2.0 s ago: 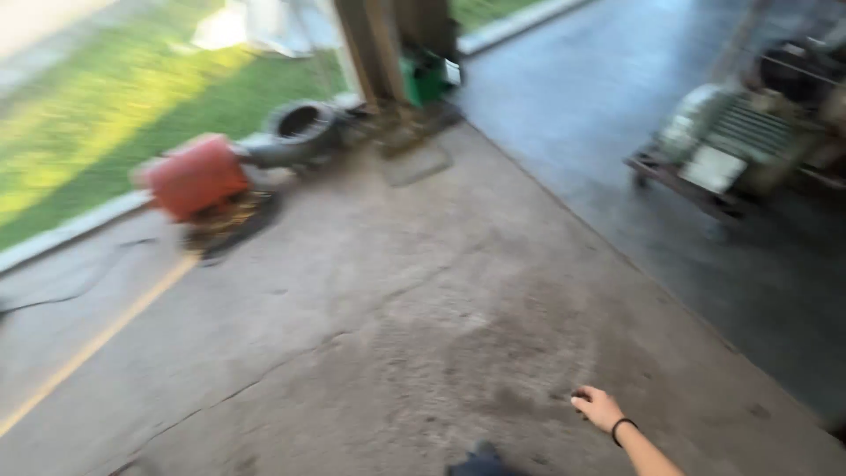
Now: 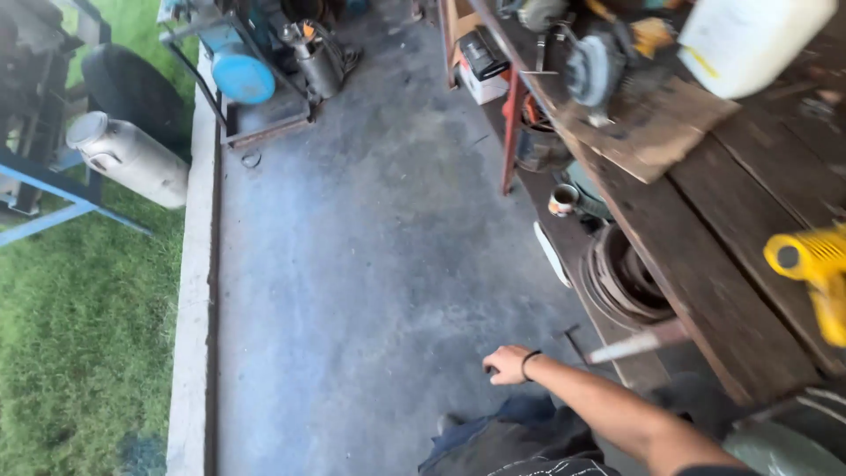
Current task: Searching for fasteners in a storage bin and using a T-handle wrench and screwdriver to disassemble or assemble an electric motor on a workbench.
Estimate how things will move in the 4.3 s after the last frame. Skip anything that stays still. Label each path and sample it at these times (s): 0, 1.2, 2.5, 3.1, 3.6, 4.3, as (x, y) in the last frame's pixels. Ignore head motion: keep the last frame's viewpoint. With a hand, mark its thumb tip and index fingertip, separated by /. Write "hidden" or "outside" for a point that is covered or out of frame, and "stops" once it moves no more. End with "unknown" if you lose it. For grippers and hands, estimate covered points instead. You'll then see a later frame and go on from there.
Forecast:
ribbed grey electric motor: (535, 11) (535, 11) (554, 4) outside stops
left hand: (443, 436)/(444, 434) (508, 2)/(511, 11) outside outside stops
right hand: (488, 379)/(483, 372) (507, 14)/(513, 11) (554, 3)/(559, 7) stops

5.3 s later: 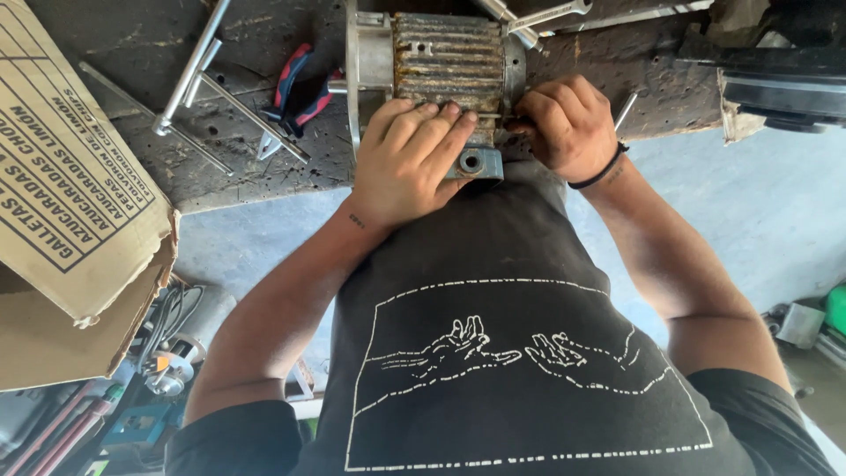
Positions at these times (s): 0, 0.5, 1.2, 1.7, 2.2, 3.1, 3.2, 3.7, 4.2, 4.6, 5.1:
ribbed grey electric motor: (434, 77) (432, 72) (416, 80) (433, 77) (433, 77) (437, 75) (436, 72) (435, 75) stops
small combination wrench: (546, 16) (546, 16) (546, 16) (546, 16) (539, 6) (578, 137) (575, 126) (607, 92) (536, 176) (525, 173) (536, 178)
left hand: (477, 176)/(472, 111) (480, 177)/(472, 112) (479, 174)/(462, 115) (316, 159)/(312, 133) (463, 172)/(448, 130) (513, 185)/(483, 112) (511, 183)/(481, 112) (515, 192)/(475, 116) (518, 193)/(477, 114) (518, 187)/(480, 112) (514, 188)/(475, 115)
right hand: (515, 122)/(526, 97) (510, 119)/(521, 101) (501, 134)/(522, 99) (602, 73)/(595, 64) (552, 7)/outside (548, 126)/(543, 118) (545, 116)/(541, 111) (563, 103)/(558, 99) (519, 174)/(522, 150) (511, 178)/(514, 157) (522, 156)/(519, 145)

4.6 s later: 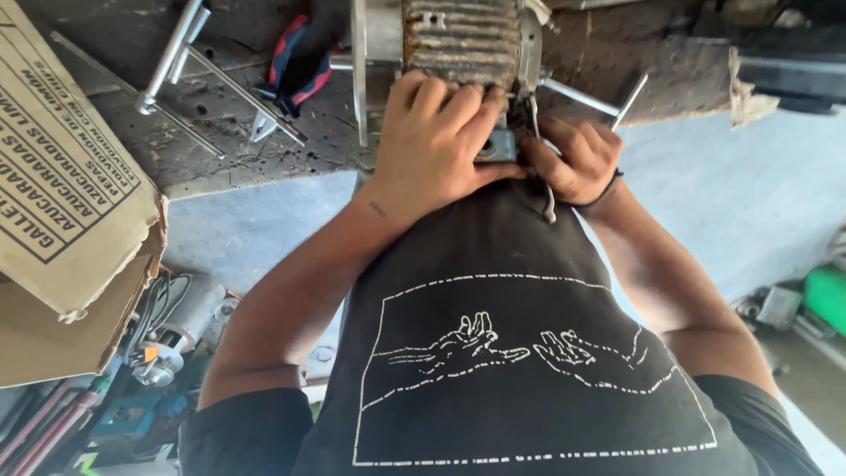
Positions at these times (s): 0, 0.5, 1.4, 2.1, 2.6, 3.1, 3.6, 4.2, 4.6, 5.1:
small combination wrench: (541, 159) (551, 165) (609, 119) (551, 156) (622, 82) (592, 71) outside (604, 4) stops
red and black pliers: (290, 79) (290, 79) (290, 79) (290, 79) (290, 79) (290, 79) (290, 79) (306, 55) (492, 42) (573, 66)
left hand: (536, 173)/(497, 94) (530, 174)/(492, 97) (534, 178)/(493, 98) (531, 173)/(494, 93) (531, 175)/(499, 94) (268, 129)/(266, 110) (242, 128)/(240, 111) (315, 78)/outside (519, 92)/outside (528, 111)/(607, 33)
right hand: (526, 164)/(529, 142) (537, 141)/(534, 130) (586, 111)/(567, 104) (533, 147)/(535, 129) (591, 77)/(590, 119) (574, 83)/(594, 113) (600, 21)/(628, 27) (622, 14)/(631, 8) (585, 181)/outside (542, 71)/outside

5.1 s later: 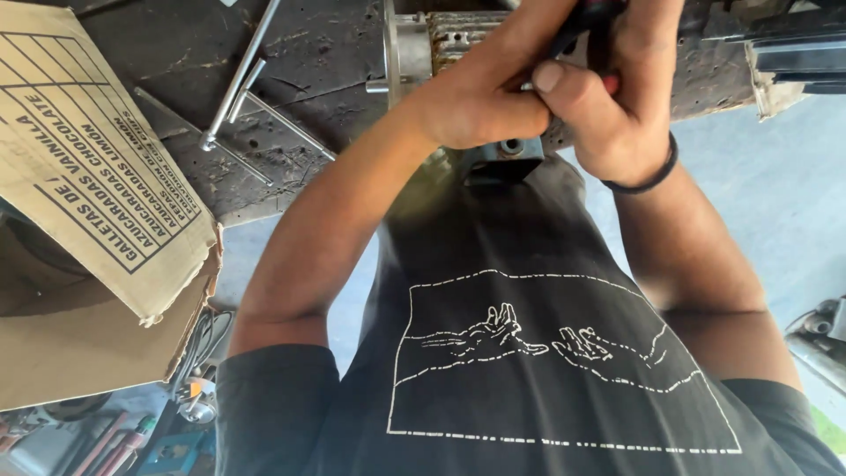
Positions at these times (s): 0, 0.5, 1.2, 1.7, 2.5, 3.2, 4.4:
red and black pliers: (582, 53) (565, 62) (573, 111) (550, 97) (541, 112) (550, 110) (552, 96)
T-handle socket wrench: (591, 98) (591, 98) (591, 98) (591, 98) (591, 98) (632, 132) (620, 101)
left hand: (544, 99)/(609, 19) (582, 104)/(615, 5) (588, 65)/(593, 38) (569, 97)/(581, 42) (555, 117)/(553, 87) (556, 115)/(570, 63) (571, 111)/(579, 42)
right hand: (554, 60)/outside (550, 91)/outside (545, 109)/(566, 68) (736, 48)/(756, 16) (605, 46)/(607, 27) (652, 138)/(650, 124) (637, 106)/(625, 96)

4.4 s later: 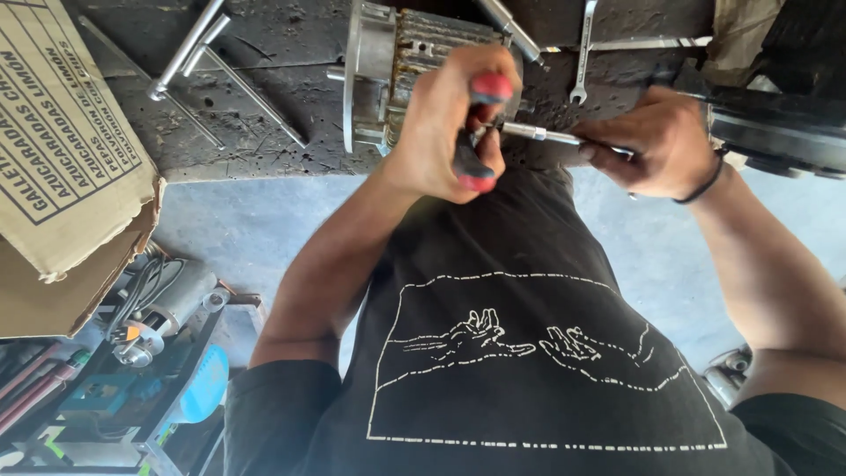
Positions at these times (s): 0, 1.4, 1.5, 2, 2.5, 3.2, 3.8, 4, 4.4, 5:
red and black pliers: (481, 132) (478, 133) (476, 132) (475, 138) (475, 142) (476, 142) (476, 112) (483, 106) (547, 141) (571, 159)
T-handle socket wrench: (571, 139) (580, 145) (579, 143) (576, 146) (575, 146) (574, 148) (570, 139) (567, 141) (575, 143) (590, 135)
left hand: (500, 149)/(512, 86) (491, 141)/(506, 87) (491, 139)/(504, 85) (492, 143)/(507, 93) (492, 144)/(506, 91) (494, 145)/(509, 97) (502, 169)/(519, 125) (522, 142)/(503, 139) (546, 168)/(609, 102) (611, 167)/(593, 141)
right hand: (585, 147)/(577, 134) (668, 131)/(634, 129) (654, 124)/(624, 110) (630, 180)/(633, 139) (660, 141)/(648, 146) (667, 115)/(637, 172) (645, 132)/(622, 152) (642, 132)/(622, 151) (644, 133)/(624, 152) (676, 137)/(691, 98)

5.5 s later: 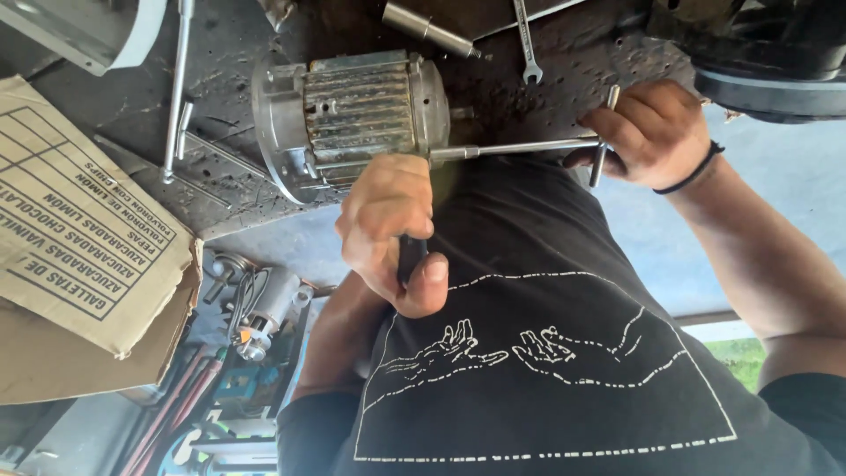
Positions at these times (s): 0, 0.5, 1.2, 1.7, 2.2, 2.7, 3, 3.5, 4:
right hand: (579, 170)/(590, 121) (605, 124)/(601, 175) (613, 135)/(609, 120) (600, 139)/(617, 156) (601, 162)/(611, 105) (607, 95)/(595, 154) (625, 128)/(614, 85) (603, 151)/(599, 136) (620, 136)/(612, 94)

